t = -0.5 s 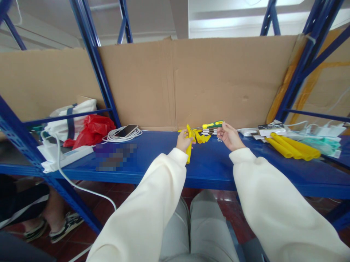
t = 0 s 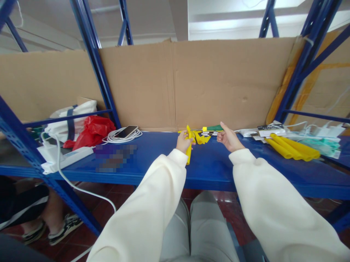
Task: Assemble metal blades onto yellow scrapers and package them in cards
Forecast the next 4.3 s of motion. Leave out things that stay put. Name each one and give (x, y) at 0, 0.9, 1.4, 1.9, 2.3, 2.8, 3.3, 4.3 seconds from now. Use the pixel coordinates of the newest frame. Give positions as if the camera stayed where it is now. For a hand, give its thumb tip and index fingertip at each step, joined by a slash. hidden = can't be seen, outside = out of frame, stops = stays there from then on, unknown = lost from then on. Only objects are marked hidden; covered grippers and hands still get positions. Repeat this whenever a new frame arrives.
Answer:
green and yellow screwdriver: (213, 129) (213, 129) (212, 128) (211, 132) (210, 136) (206, 143) (205, 146) (206, 146)
left hand: (193, 139)/(190, 129) (195, 139)/(190, 129) (194, 140)/(190, 130) (188, 138)/(183, 128) (189, 139)/(187, 131) (191, 141)/(189, 130) (190, 143)/(190, 134) (188, 140)/(192, 138)
right hand: (218, 119)/(221, 129) (218, 119)/(221, 128) (217, 119)/(221, 128) (214, 122)/(219, 129) (212, 127)/(216, 132) (205, 147)/(208, 141) (208, 149)/(206, 145) (212, 137)/(212, 132)

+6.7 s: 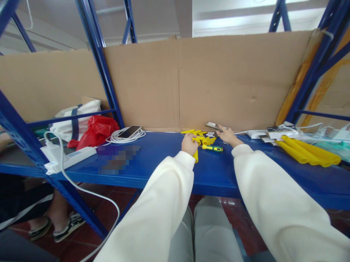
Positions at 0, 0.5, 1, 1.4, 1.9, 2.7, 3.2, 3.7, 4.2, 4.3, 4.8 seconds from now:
yellow plastic scraper: (196, 153) (195, 151) (195, 151) (195, 151) (195, 151) (195, 151) (195, 151) (195, 151) (195, 152) (195, 152) (182, 136)
black and white packaging card: (214, 126) (201, 130) (202, 133) (200, 131) (202, 129) (200, 129) (199, 129) (200, 128) (204, 125) (204, 125) (205, 130)
left hand: (193, 141)/(198, 138) (196, 135)/(193, 129) (196, 135)/(194, 137) (193, 136)/(193, 136) (194, 138)/(195, 137) (191, 137)/(192, 137) (190, 137)/(191, 137) (189, 136)/(190, 135) (197, 143)/(189, 140) (196, 143)/(192, 141) (182, 134)/(182, 133)
right hand: (216, 131)/(218, 126) (205, 136)/(203, 129) (206, 136)/(203, 132) (209, 135)/(208, 132) (210, 135)/(210, 130) (205, 135)/(209, 135) (204, 135)/(210, 136) (205, 134)/(209, 135) (209, 130)/(212, 132) (209, 130)/(213, 132) (215, 124)/(217, 131)

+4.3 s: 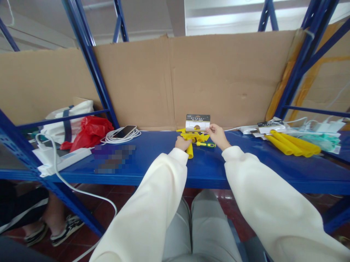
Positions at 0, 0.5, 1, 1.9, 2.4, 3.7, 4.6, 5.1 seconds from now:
yellow plastic scraper: (190, 148) (176, 134) (175, 134) (206, 148) (207, 148) (210, 150) (211, 149) (206, 143)
black and white packaging card: (197, 122) (199, 127) (199, 128) (193, 134) (194, 135) (196, 136) (196, 132) (188, 129)
left hand: (191, 140)/(187, 139) (177, 132)/(177, 131) (176, 132)/(175, 131) (187, 126)/(191, 130) (186, 132)/(186, 129) (192, 133)/(188, 129) (199, 138)/(202, 134) (192, 134)/(187, 128)
right hand: (203, 127)/(207, 129) (208, 122)/(210, 128) (206, 121)/(209, 128) (199, 128)/(204, 134) (199, 129)/(205, 134) (201, 134)/(204, 129) (202, 133)/(206, 132) (197, 137)/(199, 134)

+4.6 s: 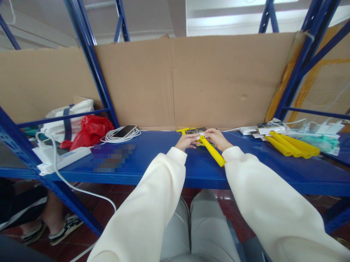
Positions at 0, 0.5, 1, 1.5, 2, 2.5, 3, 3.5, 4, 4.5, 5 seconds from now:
yellow plastic scraper: (211, 149) (205, 143) (209, 148) (218, 137) (255, 143) (260, 146) (264, 149) (266, 149) (263, 148) stops
black and white packaging card: (196, 132) (188, 130) (192, 131) (212, 117) (243, 134) (240, 138) (240, 137) (239, 137) (246, 137) stops
left hand: (198, 138)/(201, 134) (192, 134)/(187, 128) (197, 137)/(195, 132) (193, 132)/(183, 126) (194, 135)/(188, 129) (195, 136)/(192, 130) (196, 138)/(194, 131) (190, 144)/(192, 139) (189, 147)/(188, 140) (185, 139)/(183, 134) (187, 132)/(186, 124)
right hand: (202, 134)/(206, 132) (197, 138)/(199, 135) (195, 142)/(194, 139) (210, 129)/(207, 122) (243, 141)/(241, 137) (243, 142)/(238, 140) (245, 141)/(239, 139) (244, 141)/(240, 139) (237, 140)/(234, 137) (236, 141)/(232, 136) (230, 136)/(227, 133)

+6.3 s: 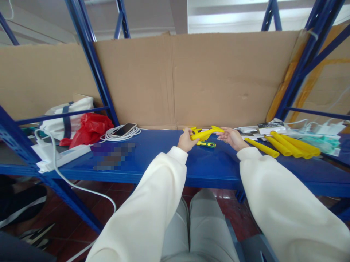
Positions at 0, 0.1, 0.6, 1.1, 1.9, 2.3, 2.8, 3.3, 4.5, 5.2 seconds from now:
yellow plastic scraper: (206, 133) (205, 135) (201, 135) (193, 140) stops
metal scraper blade: hidden hidden hidden hidden (224, 138) (224, 138) (223, 137) (214, 132) (208, 137) (205, 137)
left hand: (198, 140)/(193, 134) (197, 142)/(195, 135) (194, 143)/(195, 137) (196, 142)/(196, 137) (198, 144)/(198, 140) (198, 144)/(198, 140) (198, 144)/(198, 140) (198, 144)/(198, 140) (197, 145)/(197, 141) (196, 144)/(202, 138)
right hand: (222, 131)/(219, 128) (221, 131)/(219, 128) (214, 133)/(213, 132) (207, 138)/(203, 139) (220, 137)/(228, 143) (222, 139)/(229, 140) (223, 139)/(225, 141) (218, 132)/(219, 134) (210, 141)/(213, 142) (207, 145)/(210, 144)

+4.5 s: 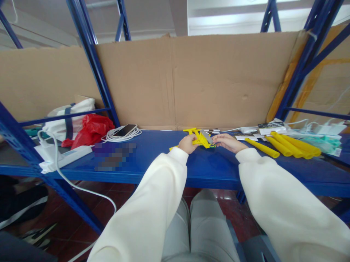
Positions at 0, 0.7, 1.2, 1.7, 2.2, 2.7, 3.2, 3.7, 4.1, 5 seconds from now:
left hand: (198, 145)/(197, 141) (196, 144)/(202, 138) (194, 144)/(205, 138) (197, 145)/(207, 140) (197, 146)/(208, 141) (198, 146)/(210, 141) (199, 146)/(210, 140) (199, 143)/(208, 137) (194, 139)/(200, 132) (194, 140)/(201, 133)
right hand: (211, 141)/(214, 142) (207, 145)/(210, 144) (207, 144)/(211, 144) (206, 144)/(211, 145) (207, 145)/(211, 146) (207, 136)/(212, 140) (207, 137)/(210, 138) (207, 134)/(209, 134) (208, 140)/(205, 137) (210, 143)/(204, 143)

